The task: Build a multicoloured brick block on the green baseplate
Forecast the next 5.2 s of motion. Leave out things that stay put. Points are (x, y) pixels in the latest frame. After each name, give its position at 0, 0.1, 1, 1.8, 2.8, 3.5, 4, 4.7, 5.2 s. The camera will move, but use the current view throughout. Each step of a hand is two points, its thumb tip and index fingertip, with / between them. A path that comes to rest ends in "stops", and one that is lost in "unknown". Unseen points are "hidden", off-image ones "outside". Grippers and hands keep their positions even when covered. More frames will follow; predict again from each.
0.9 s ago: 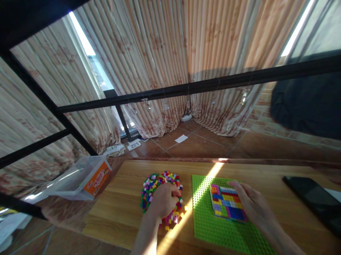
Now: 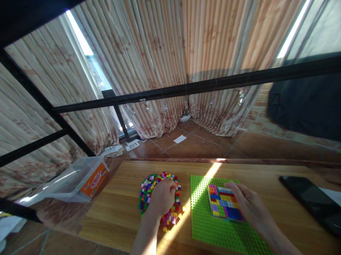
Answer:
left hand: (173, 190)/(177, 191) (172, 186)/(177, 182) (169, 190)/(173, 191) (165, 192)/(171, 188) (176, 205)/(182, 202) (178, 201)/(181, 203) (179, 202)/(182, 205) (178, 193)/(180, 192) (184, 190)/(187, 192)

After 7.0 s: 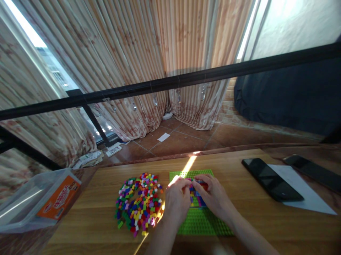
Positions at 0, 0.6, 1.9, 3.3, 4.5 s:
left hand: (187, 186)/(195, 185) (187, 186)/(194, 186) (189, 188)/(186, 186) (169, 192)/(173, 193) (185, 187)/(189, 189)

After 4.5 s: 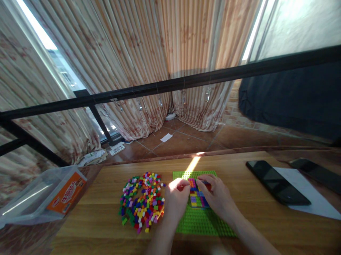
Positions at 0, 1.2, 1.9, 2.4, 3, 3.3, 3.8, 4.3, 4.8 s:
left hand: (188, 187)/(192, 189) (189, 189)/(188, 188) (188, 187)/(189, 187) (187, 185)/(188, 189) (190, 185)/(189, 187) (190, 186)/(189, 189) (154, 173)/(156, 175) (144, 174)/(147, 176) (145, 174)/(147, 176)
right hand: (199, 181)/(197, 181) (193, 184)/(189, 184) (193, 185)/(189, 185) (196, 183)/(191, 182) (200, 182)/(194, 181) (201, 181)/(195, 180) (197, 183)/(193, 181) (171, 209)/(165, 208) (169, 209)/(163, 206)

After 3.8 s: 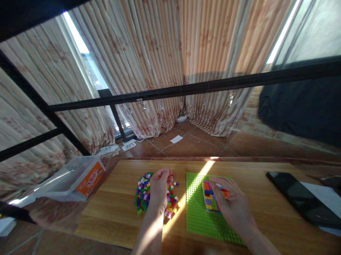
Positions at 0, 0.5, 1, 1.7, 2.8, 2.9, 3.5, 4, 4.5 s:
left hand: (171, 170)/(171, 172) (162, 170)/(163, 172) (163, 170)/(163, 172) (211, 204)/(206, 179) (215, 205)/(210, 182) (215, 205)/(209, 183) (215, 207)/(208, 182) (216, 209)/(210, 185) (173, 181)/(175, 176)
right hand: (213, 185)/(209, 182) (184, 206)/(178, 205) (181, 206)/(175, 203) (219, 183)/(216, 184) (214, 185)/(209, 190) (214, 185)/(209, 189) (214, 181)/(209, 184) (210, 185)/(208, 190) (214, 182)/(210, 186)

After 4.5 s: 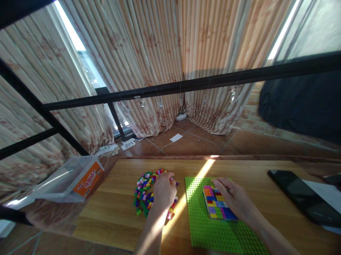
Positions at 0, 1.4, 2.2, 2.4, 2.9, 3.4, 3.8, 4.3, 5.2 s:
left hand: (173, 180)/(175, 176) (214, 190)/(213, 189) (203, 188)/(206, 187) (205, 190)/(208, 188) (205, 190)/(208, 188) (200, 187)/(203, 184) (174, 197)/(176, 196) unknown
right hand: (215, 182)/(211, 186) (216, 188)/(211, 190) (215, 188)/(214, 193) (215, 187)/(214, 192) (212, 189)/(212, 187) (213, 188)/(211, 187) (218, 182)/(214, 186) (217, 183)/(213, 186) (216, 188)/(209, 187)

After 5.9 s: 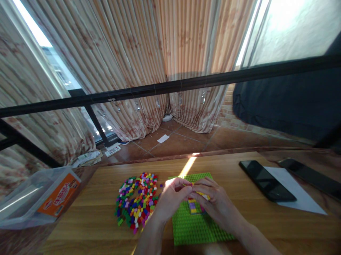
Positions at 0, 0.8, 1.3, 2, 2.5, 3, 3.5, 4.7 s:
left hand: (192, 189)/(192, 188) (185, 188)/(188, 190) (184, 188)/(188, 192) (187, 191)/(188, 187) (186, 190)/(189, 187) (159, 191)/(162, 190) (160, 197)/(164, 198) (192, 192)/(196, 182)
right hand: (192, 194)/(186, 196) (200, 188)/(195, 190) (197, 188)/(194, 191) (194, 189)/(195, 184) (194, 188)/(194, 183) (197, 181)/(195, 183) (196, 181)/(195, 184) (194, 190)/(191, 192)

